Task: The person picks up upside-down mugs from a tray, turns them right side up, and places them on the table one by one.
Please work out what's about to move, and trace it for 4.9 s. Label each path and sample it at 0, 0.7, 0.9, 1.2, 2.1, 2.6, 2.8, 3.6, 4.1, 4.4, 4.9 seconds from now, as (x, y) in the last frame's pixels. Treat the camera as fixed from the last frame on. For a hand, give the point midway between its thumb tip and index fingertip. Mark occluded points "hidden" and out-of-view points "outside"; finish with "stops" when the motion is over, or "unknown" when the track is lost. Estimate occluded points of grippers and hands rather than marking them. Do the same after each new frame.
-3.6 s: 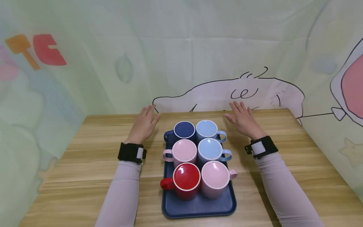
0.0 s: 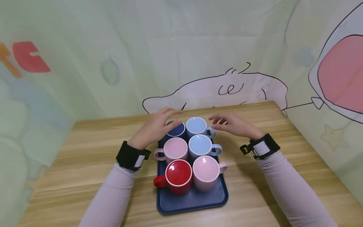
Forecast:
light blue mug: (197, 127) (197, 127) (197, 127) (197, 127) (197, 127) (196, 127) (196, 127) (199, 121) (200, 110) (199, 103) (196, 98)
right hand: (203, 124) (201, 129) (200, 129) (200, 131) (200, 129) (200, 129) (200, 129) (204, 119) (205, 112) (205, 107) (200, 103)

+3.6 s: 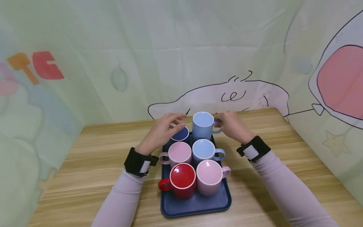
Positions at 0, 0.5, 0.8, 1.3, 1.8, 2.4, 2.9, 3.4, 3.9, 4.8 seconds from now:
light blue mug: (203, 125) (204, 116) (203, 109) (200, 103) (197, 99) (195, 99) (192, 99) (193, 98) (193, 98) (197, 99)
left hand: (179, 121) (177, 120) (175, 120) (175, 121) (177, 117) (180, 116) (182, 115) (182, 114) (181, 112) (180, 112)
right hand: (207, 124) (208, 117) (208, 112) (204, 109) (200, 108) (196, 109) (194, 111) (193, 110) (192, 112) (192, 115)

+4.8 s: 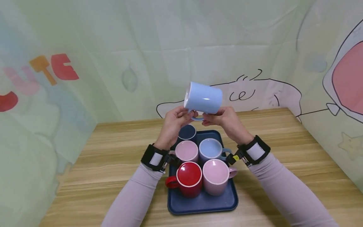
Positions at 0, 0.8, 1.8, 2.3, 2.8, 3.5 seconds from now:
light blue mug: (203, 98) (203, 98) (203, 100) (199, 99) (193, 100) (180, 97)
left hand: (186, 111) (186, 110) (186, 111) (183, 110) (177, 111) (165, 110)
right hand: (198, 114) (197, 115) (198, 116) (199, 117) (204, 117) (208, 124)

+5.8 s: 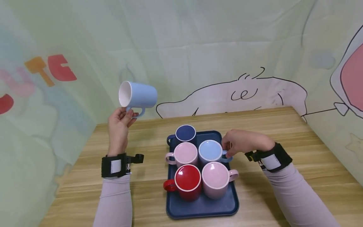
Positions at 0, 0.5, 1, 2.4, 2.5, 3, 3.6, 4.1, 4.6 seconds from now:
light blue mug: (138, 95) (129, 102) (124, 107) (126, 123) stops
left hand: (126, 110) (120, 115) (117, 120) (117, 130) stops

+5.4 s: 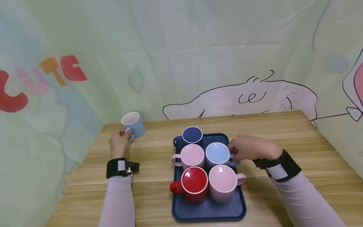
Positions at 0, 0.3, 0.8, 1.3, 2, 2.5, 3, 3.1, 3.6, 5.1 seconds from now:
light blue mug: (218, 156) (218, 156) (218, 154) (216, 154) (221, 148) (223, 142) (224, 135) (222, 134) (220, 128) (211, 114)
left hand: (124, 131) (123, 130) (123, 131) (123, 131) (123, 130) (116, 123) (118, 119) (120, 117) (135, 113) (158, 117)
right hand: (224, 159) (224, 159) (224, 154) (222, 153) (229, 146) (230, 140) (230, 135) (230, 134) (228, 129) (219, 120)

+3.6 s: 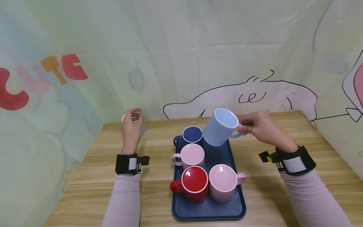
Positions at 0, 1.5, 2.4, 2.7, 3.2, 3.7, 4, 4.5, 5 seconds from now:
light blue mug: (221, 127) (211, 114) (204, 101) (201, 100) (198, 100) (193, 101) (192, 102) (200, 101) (202, 101)
left hand: (136, 113) (159, 116) (181, 123) (183, 123) (188, 120) (189, 119) (186, 118) (185, 115) (185, 114)
right hand: (228, 128) (219, 120) (209, 111) (206, 110) (203, 110) (199, 111) (197, 113) (197, 116) (198, 119)

